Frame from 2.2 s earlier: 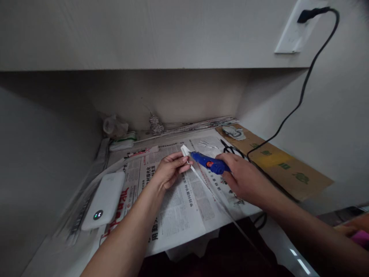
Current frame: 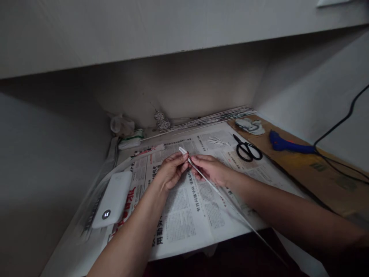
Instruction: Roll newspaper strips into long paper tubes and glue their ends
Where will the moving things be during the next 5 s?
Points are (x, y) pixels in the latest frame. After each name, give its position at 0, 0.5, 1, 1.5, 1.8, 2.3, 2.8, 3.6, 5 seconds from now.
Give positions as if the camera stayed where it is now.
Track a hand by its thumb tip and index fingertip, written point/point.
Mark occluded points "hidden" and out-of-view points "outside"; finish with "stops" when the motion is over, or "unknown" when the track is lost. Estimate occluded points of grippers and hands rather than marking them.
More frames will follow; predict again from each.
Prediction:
long rolled paper tube: (222, 195) (224, 188) (224, 193) (223, 193) (224, 193) (225, 193) (224, 197) (221, 198) (211, 191)
left hand: (188, 156)/(186, 154) (188, 156)/(187, 154) (188, 157)/(186, 155) (189, 157)/(186, 157) (188, 156)/(187, 156) (186, 155)/(186, 155) (185, 153)/(188, 156) (187, 157)/(189, 157) (175, 149)/(178, 150)
right hand: (191, 160)/(191, 167) (191, 159)/(192, 168) (189, 165)/(191, 171) (192, 160)/(191, 172) (192, 160)/(193, 170) (190, 164)/(190, 172) (190, 162)/(189, 172) (191, 161)/(189, 173) (190, 164)/(191, 176)

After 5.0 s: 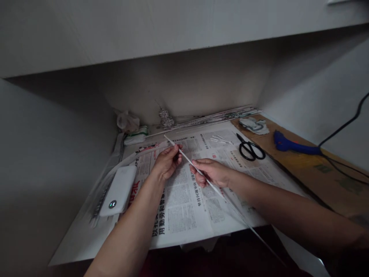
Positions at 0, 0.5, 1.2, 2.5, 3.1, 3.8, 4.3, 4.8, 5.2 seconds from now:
long rolled paper tube: (212, 187) (211, 185) (207, 181) (230, 172) (204, 121) hidden hidden hidden hidden
long newspaper strip: (116, 164) (116, 164) (116, 164) (116, 164) (116, 164) (113, 164) (133, 153) (177, 156) (192, 187)
newspaper strip with red print: (119, 162) (119, 162) (119, 162) (119, 162) (119, 162) (115, 162) (136, 150) (178, 156) (193, 192)
left hand: (178, 145)/(181, 147) (174, 143)/(177, 145) (186, 151)/(185, 151) (172, 143)/(170, 141) (172, 143)/(170, 142) (177, 145)/(180, 153) (178, 144)/(181, 157) (160, 142)/(161, 142) (199, 162)/(196, 164)
right hand: (193, 161)/(194, 172) (192, 161)/(195, 172) (192, 160)/(192, 170) (223, 129)/(222, 137) (232, 107)/(227, 113) (179, 144)/(178, 140) (179, 134)/(179, 138) (198, 163)/(202, 164) (197, 147)/(195, 155)

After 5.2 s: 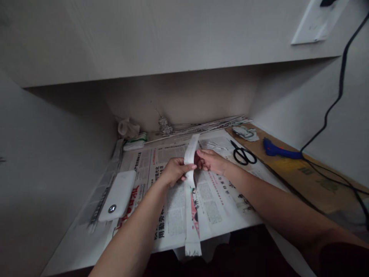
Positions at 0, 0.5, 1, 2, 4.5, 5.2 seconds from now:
long newspaper strip: (191, 189) (187, 197) (188, 197) (193, 199) (194, 200) (193, 197)
newspaper strip with red print: (193, 193) (188, 200) (190, 200) (192, 203) hidden hidden
left hand: (198, 166)/(195, 168) (192, 157)/(192, 159) (189, 156)/(186, 158) (187, 154)/(183, 157) unknown
right hand: (196, 151)/(194, 159) (192, 161)/(195, 165) (192, 161)/(193, 157) (194, 153)/(198, 157) (193, 157)/(198, 160) (198, 150)/(198, 156)

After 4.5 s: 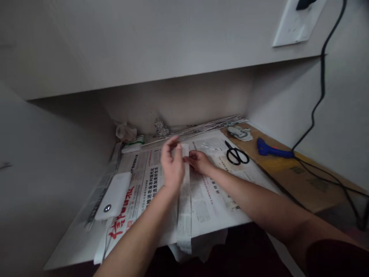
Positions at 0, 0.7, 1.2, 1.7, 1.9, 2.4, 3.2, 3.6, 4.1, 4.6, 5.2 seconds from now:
crumpled white cloth: (240, 134) (240, 134) (233, 131) stops
right hand: (184, 158)/(190, 161) (190, 151)/(190, 157) (233, 134)/(235, 131) unknown

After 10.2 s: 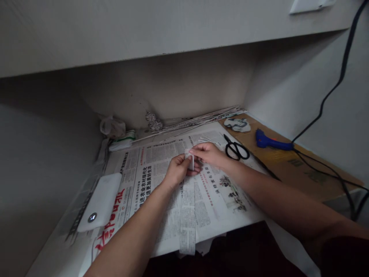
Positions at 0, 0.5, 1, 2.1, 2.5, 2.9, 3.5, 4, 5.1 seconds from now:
right hand: (189, 151)/(191, 155) (190, 149)/(192, 154) (190, 152)/(190, 156) (187, 152)/(194, 155) (193, 143)/(192, 149) (190, 152)/(189, 153) (191, 152)/(189, 153) (191, 152)/(192, 155) (187, 153)/(196, 155)

